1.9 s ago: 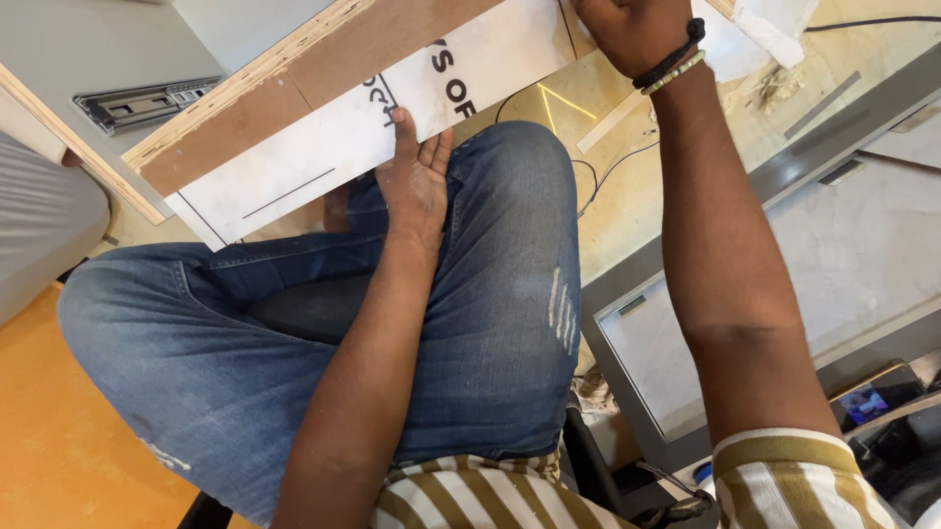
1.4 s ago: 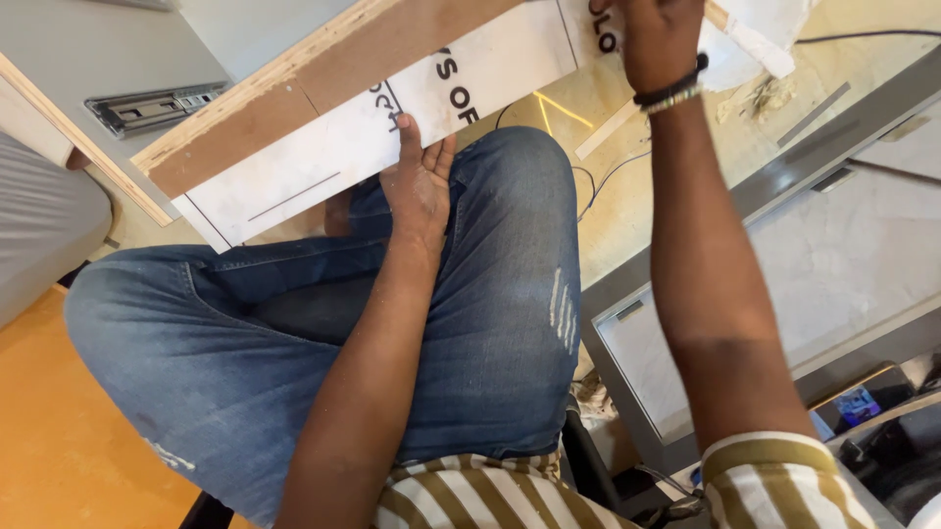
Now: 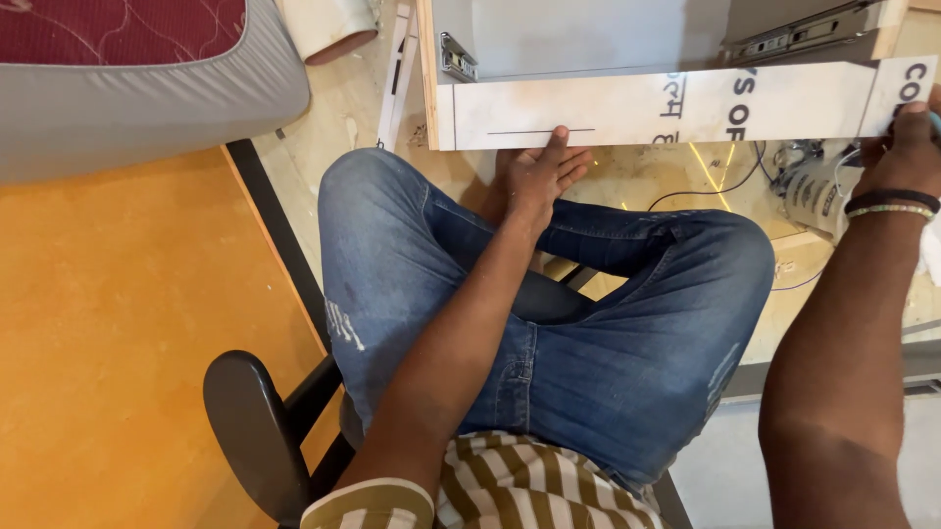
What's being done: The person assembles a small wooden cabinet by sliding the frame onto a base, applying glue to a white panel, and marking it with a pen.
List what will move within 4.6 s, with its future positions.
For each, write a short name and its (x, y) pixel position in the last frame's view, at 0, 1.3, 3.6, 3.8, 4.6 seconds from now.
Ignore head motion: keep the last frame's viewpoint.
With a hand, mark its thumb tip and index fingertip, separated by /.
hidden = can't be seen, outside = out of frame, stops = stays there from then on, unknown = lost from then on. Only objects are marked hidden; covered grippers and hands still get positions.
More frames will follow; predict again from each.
wide white laminate panel with black lettering: (691, 107) (636, 97) (686, 102) (684, 100) (659, 236)
light blue pen: (934, 121) (909, 122) hidden (909, 127) outside
left hand: (562, 129)/(573, 143) (686, 161)/(681, 112) (689, 148)/(741, 58) (687, 147)/(739, 58) (652, 299)/(744, 227)
right hand: (916, 107)/(911, 94) (884, 86)/(876, 95) unknown

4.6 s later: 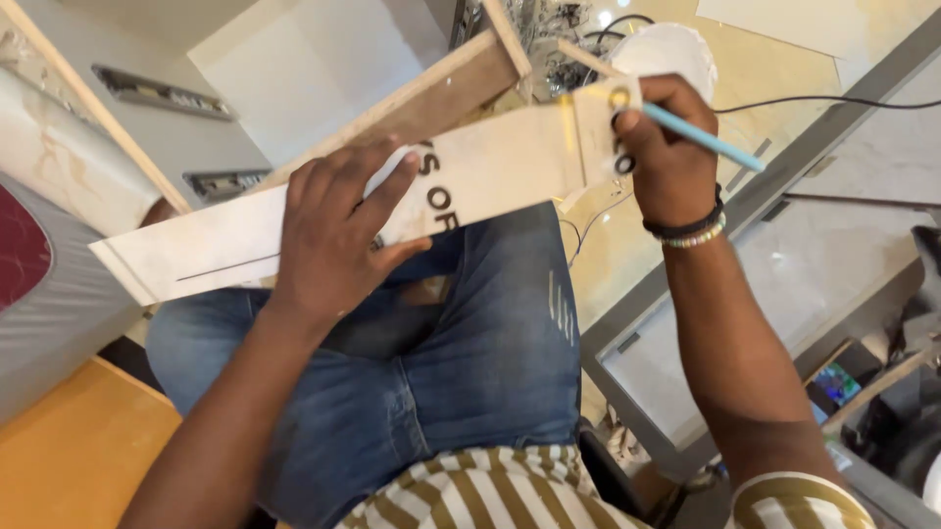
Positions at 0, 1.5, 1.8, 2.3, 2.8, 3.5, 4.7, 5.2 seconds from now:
wide white laminate panel with black lettering: (385, 198) (324, 309) (324, 307) (325, 310) (318, 314) (226, 216) (259, 174) (259, 206)
light blue pen: (694, 135) (576, 335) (577, 334) (578, 332) (612, 294) hidden hidden hidden
left hand: (423, 250)/(414, 157) (484, 278)/(469, 259) (484, 278)/(469, 259) (486, 280)/(471, 260) (488, 291)/(475, 260) (370, 183)/(349, 103) (325, 184)/(294, 137) (330, 217)/(294, 161)
right hand: (625, 114)/(624, 109) (534, 327)/(531, 320) (536, 328)/(531, 323) (533, 322)/(531, 317) (562, 273)/(564, 261) (678, 303)/(684, 282) (704, 161)/(708, 152) (682, 364)/(681, 341)

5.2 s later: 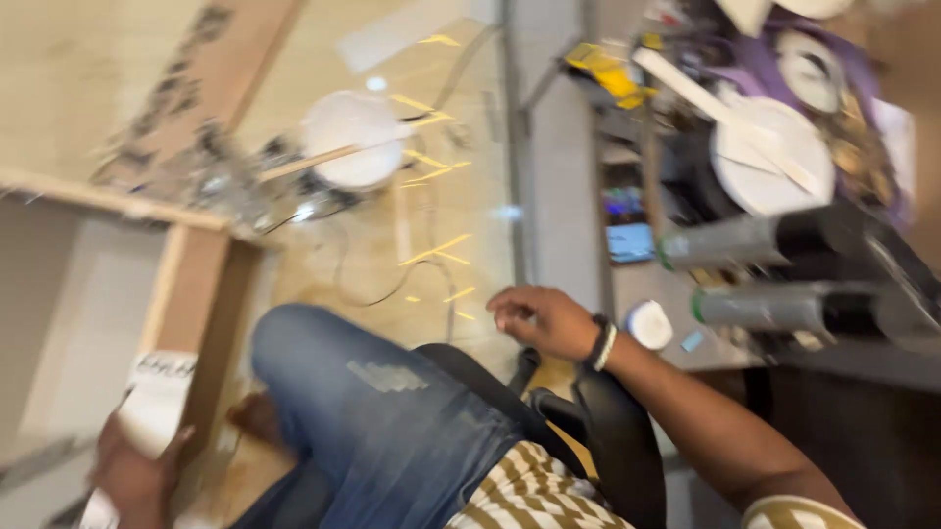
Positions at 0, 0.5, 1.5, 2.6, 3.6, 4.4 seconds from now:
wide white laminate panel with black lettering: (129, 470) (103, 446) (67, 484) stops
purple utility knife: hidden hidden outside (131, 246) outside (247, 274)
small wooden cabinet with drawer slides: (96, 331) (96, 331) (48, 279) (9, 305) (38, 301) (59, 258)
left hand: (196, 430)/(129, 411) (187, 355)/(115, 327) outside outside outside outside
right hand: (503, 324)/(497, 308) (339, 340)/(312, 320) outside (131, 242)/(142, 237) outside (247, 287)/(245, 286)

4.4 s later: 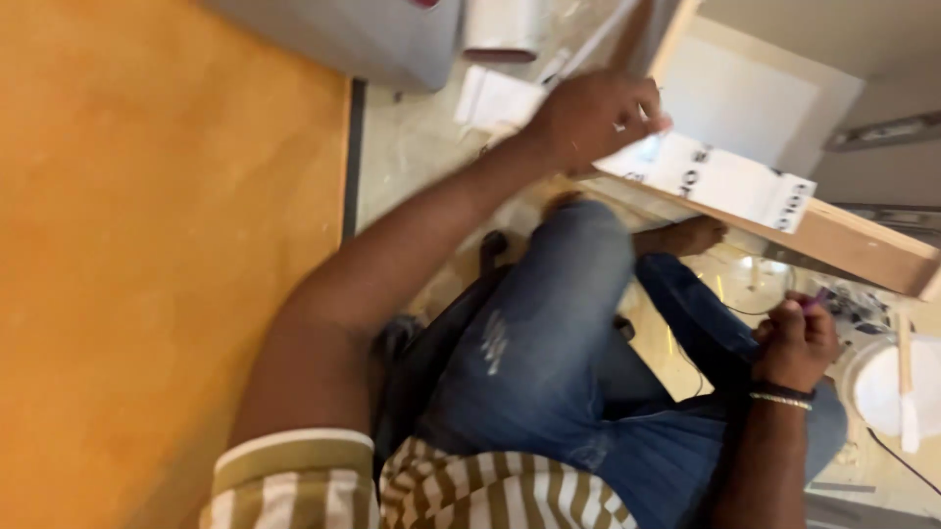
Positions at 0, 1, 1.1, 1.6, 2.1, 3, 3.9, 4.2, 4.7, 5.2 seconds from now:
purple utility knife: (807, 304) (728, 254) (728, 231) (860, 361) (715, 365) (704, 393) (724, 325) (753, 366) (749, 343) (780, 271)
narrow plain white laminate strip: hidden (789, 387) (789, 387) (789, 387) (746, 355) (763, 381) (832, 256) (894, 302) (795, 218) (759, 216)
left hand: (662, 124)/(645, 114) (667, 250)/(657, 210) (673, 281)/(665, 243) (617, 350)/(613, 307) (663, 404)/(668, 358) (628, 361)/(636, 331) (647, 327)/(644, 299) (681, 311)/(665, 284) (756, 267)/(748, 268) (713, 266)/(708, 264)
right hand: (791, 301)/(790, 297) (758, 277)/(746, 261) (756, 268)/(733, 252) (913, 385)/(915, 374) (716, 348)/(710, 359) (730, 379)/(719, 387) (734, 334)/(756, 325) (757, 352)/(757, 352) (734, 334)/(723, 336) (772, 265)/(741, 268)

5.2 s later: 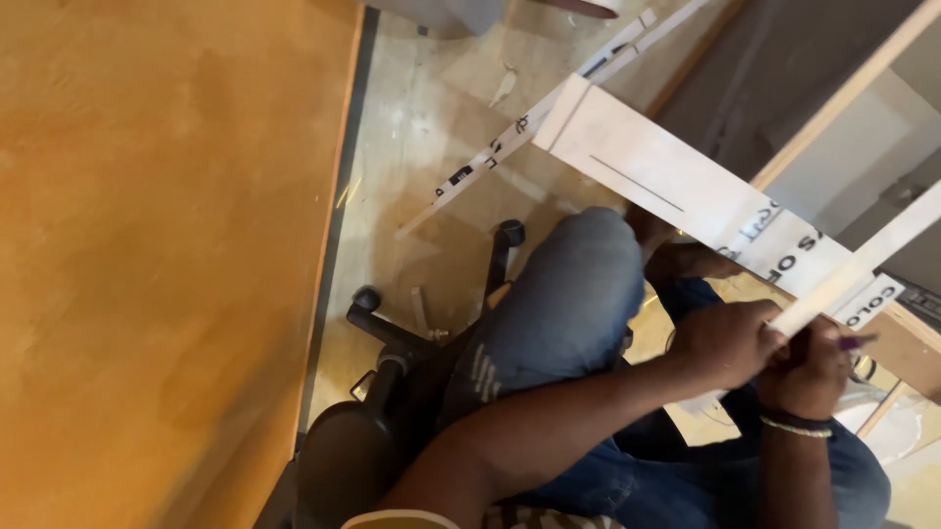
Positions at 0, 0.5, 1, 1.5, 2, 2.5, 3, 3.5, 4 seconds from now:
wide white laminate panel with black lettering: (728, 210) (728, 210) (699, 184) (689, 188) (703, 199) (701, 200) (708, 199) (717, 203) (721, 206)
purple utility knife: (844, 344) (871, 354) (870, 356) (838, 340) (794, 336) (784, 336) (786, 332) stops
narrow plain white laminate strip: (838, 282) (857, 323) (869, 325) (823, 314) (782, 297) (774, 294) (774, 295) (802, 294) (800, 296)
left hand: (785, 335)/(773, 328) (747, 336)/(729, 315) (797, 287)/(863, 229) (781, 285)/(847, 228) (786, 294)/(852, 241) (792, 291)/(844, 235) (789, 295)/(857, 242) (789, 301)/(871, 263) (787, 302)/(871, 263)
right hand: (834, 335)/(796, 331) (860, 335)/(833, 333) (849, 341)/(841, 339) (820, 333)/(808, 327) (785, 323)/(766, 317) (779, 319)/(762, 312) (778, 314)/(762, 309) stops

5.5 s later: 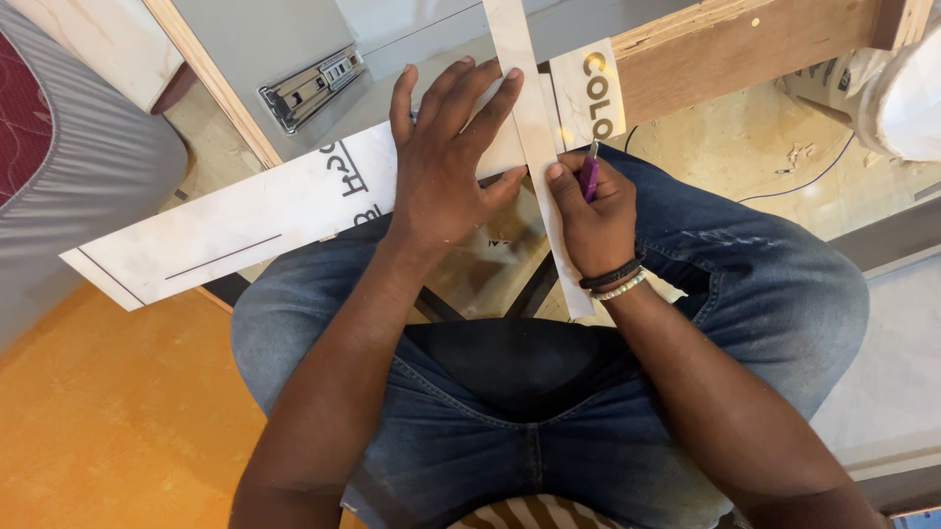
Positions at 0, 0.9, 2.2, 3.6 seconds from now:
wide white laminate panel with black lettering: (346, 179) (341, 173) (338, 162) (340, 164)
purple utility knife: (590, 173) (614, 130) (587, 110) (580, 102)
left hand: (521, 173)/(517, 69) (526, 138)/(505, 60) (523, 130)/(510, 40) (530, 132)/(504, 38)
right hand: (554, 166)/(546, 172) (590, 157)/(584, 141) (548, 134)/(551, 135) (548, 126)/(548, 132)

